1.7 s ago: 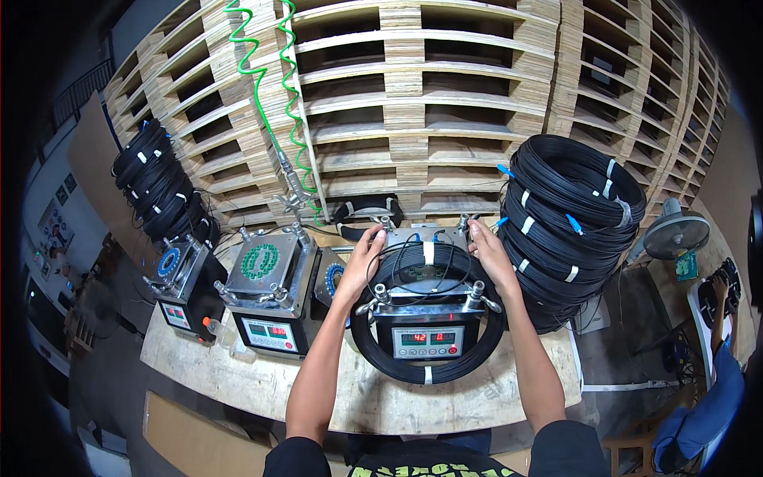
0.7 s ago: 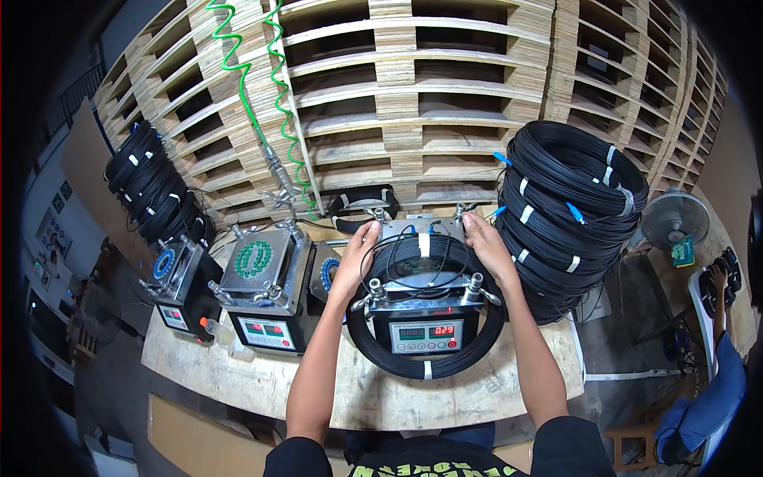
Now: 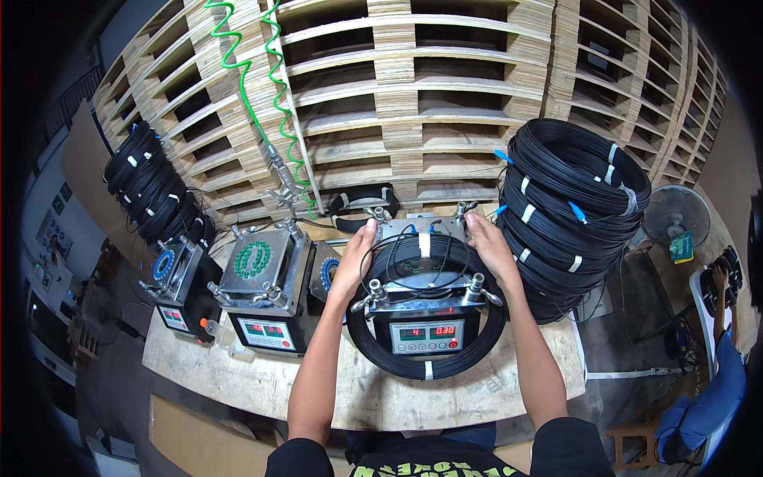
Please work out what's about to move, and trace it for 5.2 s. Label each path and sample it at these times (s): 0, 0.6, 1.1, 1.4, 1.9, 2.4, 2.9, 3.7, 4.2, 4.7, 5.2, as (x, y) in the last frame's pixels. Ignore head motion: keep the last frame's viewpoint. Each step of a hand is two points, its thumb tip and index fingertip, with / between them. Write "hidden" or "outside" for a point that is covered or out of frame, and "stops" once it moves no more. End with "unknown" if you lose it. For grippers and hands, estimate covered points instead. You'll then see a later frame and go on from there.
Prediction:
left hand: (373, 223)/(377, 226) (374, 223)/(378, 228) (373, 222)/(380, 232) (373, 223)/(380, 232) (377, 226)/(378, 228) (380, 228)/(379, 226) (373, 213)/(363, 209) (376, 201)/(374, 207) (368, 190)/(395, 204) (355, 288)/(348, 287) (366, 305)/(351, 308)
right hand: (467, 217)/(466, 216) (467, 218)/(466, 216) (475, 217)/(471, 222) (468, 196)/(469, 211) (472, 201)/(470, 202) (453, 205)/(466, 194) (459, 214)/(445, 201) (481, 240)/(473, 235) (480, 239)/(473, 237) (485, 239)/(478, 235) (487, 237)/(477, 237)

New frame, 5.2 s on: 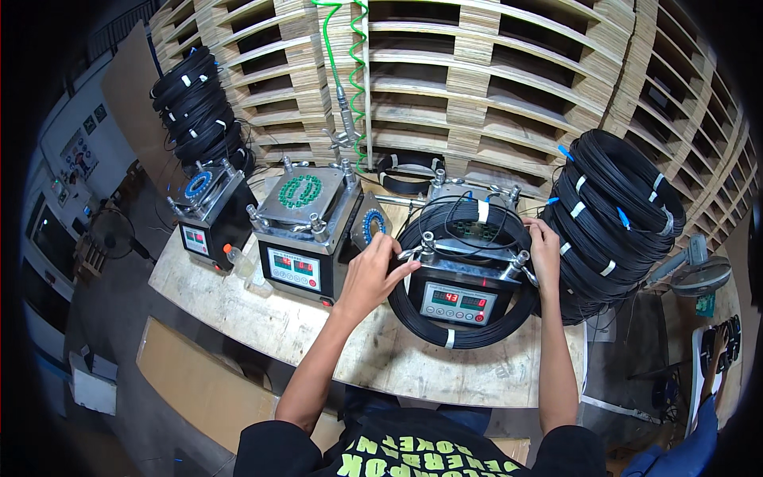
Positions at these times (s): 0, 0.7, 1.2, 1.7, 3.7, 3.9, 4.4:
left hand: (411, 257)/(395, 258) (439, 266)/(430, 270) (433, 259)/(407, 219) (434, 260)/(407, 217) (465, 198)/(471, 194) (458, 202)/(464, 194) (470, 186)/(465, 178)
right hand: (534, 224)/(523, 222) (551, 242)/(548, 246) (524, 280)/(533, 278) (493, 287)/(502, 284) (513, 210)/(518, 212) (511, 210)/(516, 213) (521, 215)/(525, 214)

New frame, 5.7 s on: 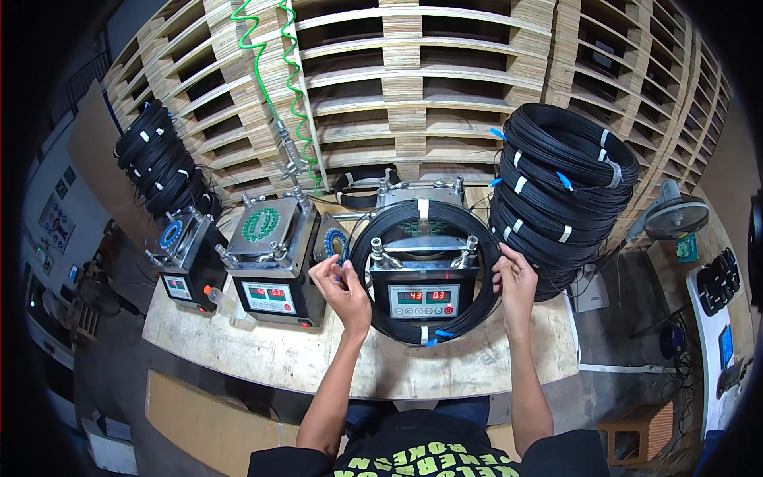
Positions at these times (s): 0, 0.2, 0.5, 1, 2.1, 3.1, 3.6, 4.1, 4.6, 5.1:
black cable coil with blue connectors: (426, 273) (423, 272) (424, 271) (426, 271) (426, 273) (426, 290) (422, 388) stops
left hand: (351, 262)/(340, 254) (346, 267)/(331, 252) (352, 273)/(347, 258) (339, 256)/(344, 252) (364, 288)/(346, 261) (352, 302)/(330, 263) (361, 393)/(348, 360) (369, 392)/(357, 365) (373, 397)/(349, 357) (364, 288)/(356, 275)
right hand: (502, 260)/(499, 248) (503, 260)/(502, 245) (499, 263)/(501, 246) (508, 258)/(506, 258) (494, 281)/(502, 263) (504, 305)/(519, 273) (482, 396)/(496, 368) (474, 392)/(485, 372) (470, 391)/(483, 379) (490, 286)/(490, 283)

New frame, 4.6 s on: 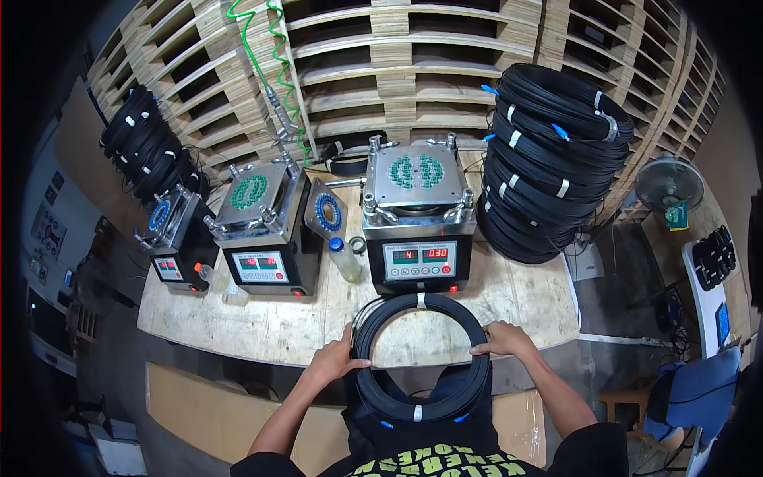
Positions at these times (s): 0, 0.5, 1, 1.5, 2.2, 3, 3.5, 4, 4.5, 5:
square metal fixture plate with green sockets: (416, 173) (416, 173) (412, 173) (393, 139) (373, 130) (379, 132) (379, 132) (372, 130) stops
metal air gun with green hose: (283, 120) (283, 120) (283, 120) (283, 120) (283, 120) (288, 96) (406, 129) (434, 158) (436, 160) (443, 154)
left hand: (372, 365)/(345, 325) (357, 247)/(348, 235) (392, 188)/(383, 173) (373, 170)/(366, 169) (372, 176)/(367, 175) (287, 76)/(292, 70) (409, 98)/(419, 90) (367, 166)/(353, 145) (363, 175)/(337, 136) (368, 179)/(330, 149)
right hand: (472, 356)/(484, 343) (487, 243)/(487, 241) (445, 160)/(447, 166) (406, 109)/(409, 116) (455, 154)/(454, 151) (453, 159)/(455, 146) (389, 129)/(385, 126) (426, 162)/(417, 151) (432, 164)/(427, 157) (434, 156)/(429, 145)

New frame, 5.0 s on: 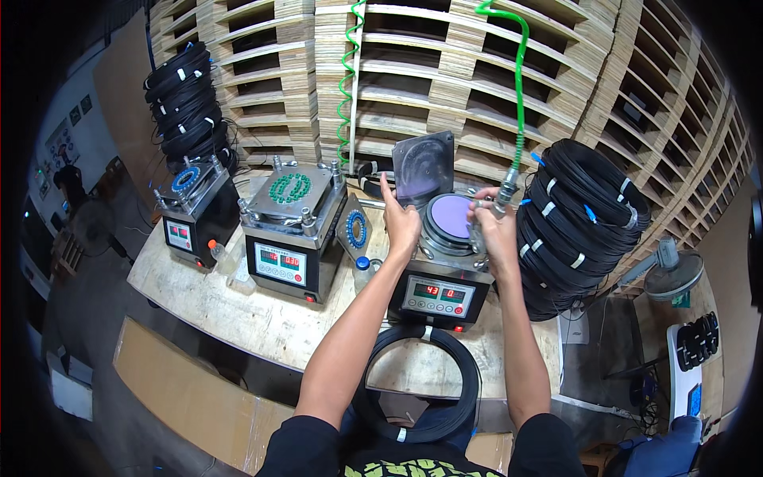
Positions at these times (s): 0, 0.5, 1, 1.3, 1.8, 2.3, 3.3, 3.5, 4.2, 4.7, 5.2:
metal air gun with green hose: (495, 212) (453, 180) (492, 175) (524, 192) (528, 211) (553, 222) (531, 210) (539, 210) (557, 227) (374, 108) (351, 113)
purple polishing disc: (454, 216) (454, 216) (454, 216) (454, 216) (465, 218) (465, 202) (465, 199) (459, 216) stops
left hand: (410, 211)/(382, 172) (414, 210)/(394, 174) (414, 210)/(392, 174) (436, 209)/(444, 184) (448, 240)/(452, 224) (450, 230)/(467, 221) (442, 217)/(470, 194) (448, 236)/(471, 228) (463, 185)/(476, 184) (373, 97)/(367, 91) (351, 103)/(348, 104)
right hand: (479, 208)/(477, 197) (449, 173)/(454, 162) (489, 164)/(491, 160) (502, 189)/(502, 179) (500, 207)/(503, 200) (514, 217)/(518, 209) (498, 198)/(503, 192) (506, 201)/(511, 193) (477, 211)/(468, 208) (492, 217)/(490, 212) (499, 226)/(492, 212)

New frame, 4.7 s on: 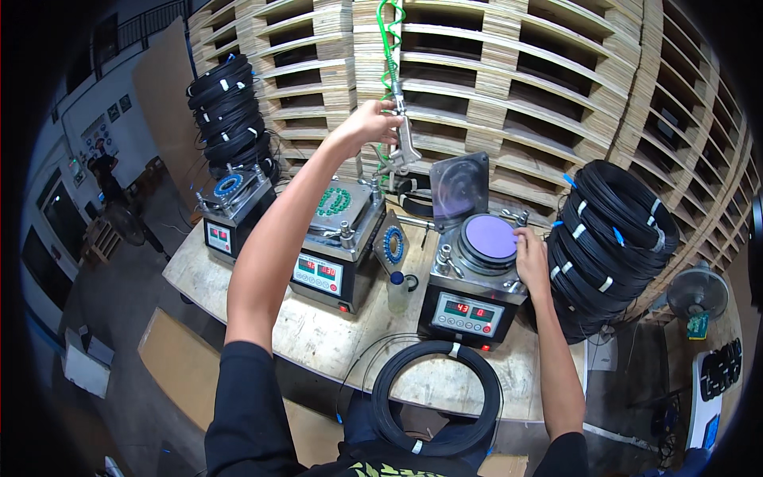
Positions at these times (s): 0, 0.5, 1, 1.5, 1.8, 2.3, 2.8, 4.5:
metal air gun with green hose: (403, 134) (383, 134) (392, 163) stops
clear bottle with blue cap: (397, 292) (397, 292) (397, 292) (395, 282) (449, 266) (530, 242) (512, 232) (524, 211)
left hand: (405, 118)/(399, 112) (385, 123)/(382, 123) (405, 205)/(388, 185) (398, 276)/(391, 259) (438, 244)/(435, 217) (429, 205)/(414, 192) (438, 216)/(422, 198) (473, 206)/(464, 190)
right hand: (519, 238)/(518, 233) (526, 247)/(520, 233) (527, 242)/(521, 227) (524, 245)/(521, 229) (496, 256)/(497, 236) (516, 254)/(526, 217) (515, 219)/(516, 221) (508, 226)/(517, 196)

